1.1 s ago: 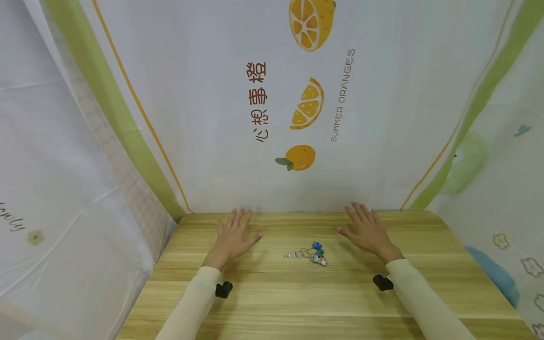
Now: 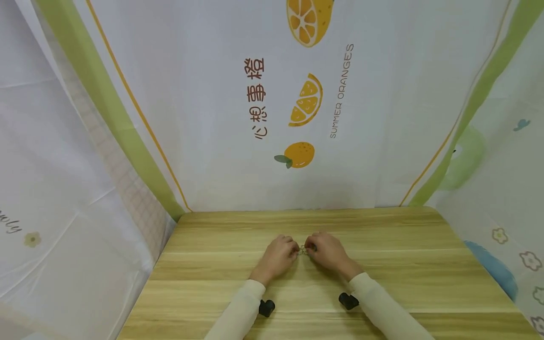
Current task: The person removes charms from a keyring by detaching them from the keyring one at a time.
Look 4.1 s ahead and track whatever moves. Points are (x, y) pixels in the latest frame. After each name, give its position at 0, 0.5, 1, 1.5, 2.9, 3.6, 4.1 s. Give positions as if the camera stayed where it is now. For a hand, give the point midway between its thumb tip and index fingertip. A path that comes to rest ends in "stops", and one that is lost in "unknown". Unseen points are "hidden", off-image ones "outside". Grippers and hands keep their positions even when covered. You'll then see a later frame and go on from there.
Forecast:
left hand: (294, 253) (297, 254) (297, 252) (296, 249) (295, 241) stops
right hand: (303, 250) (303, 250) (300, 252) (301, 248) (299, 241) stops

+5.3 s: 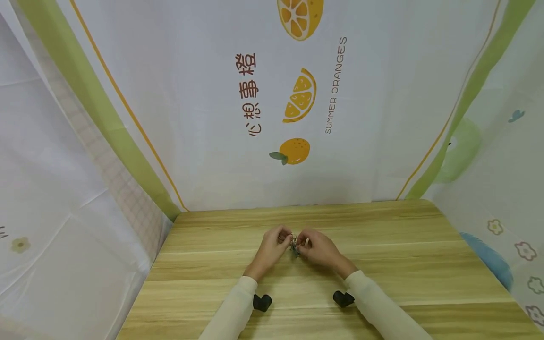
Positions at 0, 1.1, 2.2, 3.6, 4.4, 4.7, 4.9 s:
right hand: (294, 247) (293, 236) (294, 238) (294, 237) (296, 240) stops

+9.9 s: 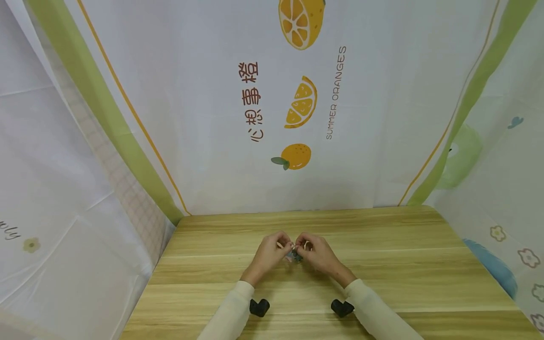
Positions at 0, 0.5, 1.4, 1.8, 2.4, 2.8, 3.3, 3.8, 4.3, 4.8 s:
pale blue and white figure charm: (290, 258) (290, 258) (288, 258) (288, 258) (289, 260) (284, 256) (283, 254) (281, 246) (278, 234) (268, 228)
left hand: (289, 246) (289, 246) (288, 247) (289, 247) (290, 249) (285, 245) (281, 242) (278, 235) (269, 227) (259, 222)

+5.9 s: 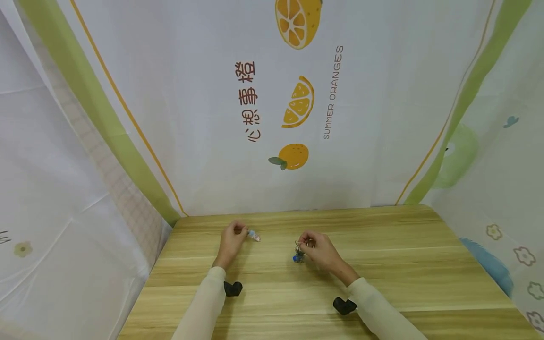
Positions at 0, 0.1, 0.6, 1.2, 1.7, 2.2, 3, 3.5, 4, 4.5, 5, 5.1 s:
left hand: (243, 229) (242, 230) (238, 233) (239, 233) (265, 230) (286, 235) (292, 240) (291, 241) (289, 239) stops

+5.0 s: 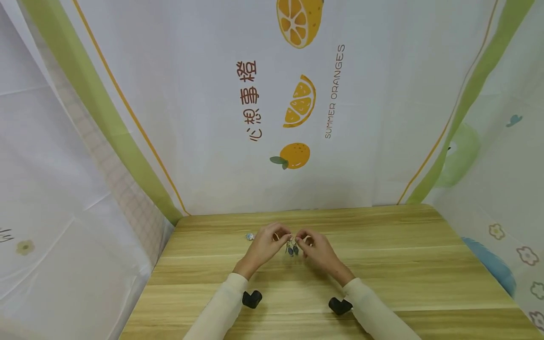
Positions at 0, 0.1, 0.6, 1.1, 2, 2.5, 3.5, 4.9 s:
left hand: (288, 236) (288, 237) (290, 239) (289, 240) (291, 241) (292, 245) stops

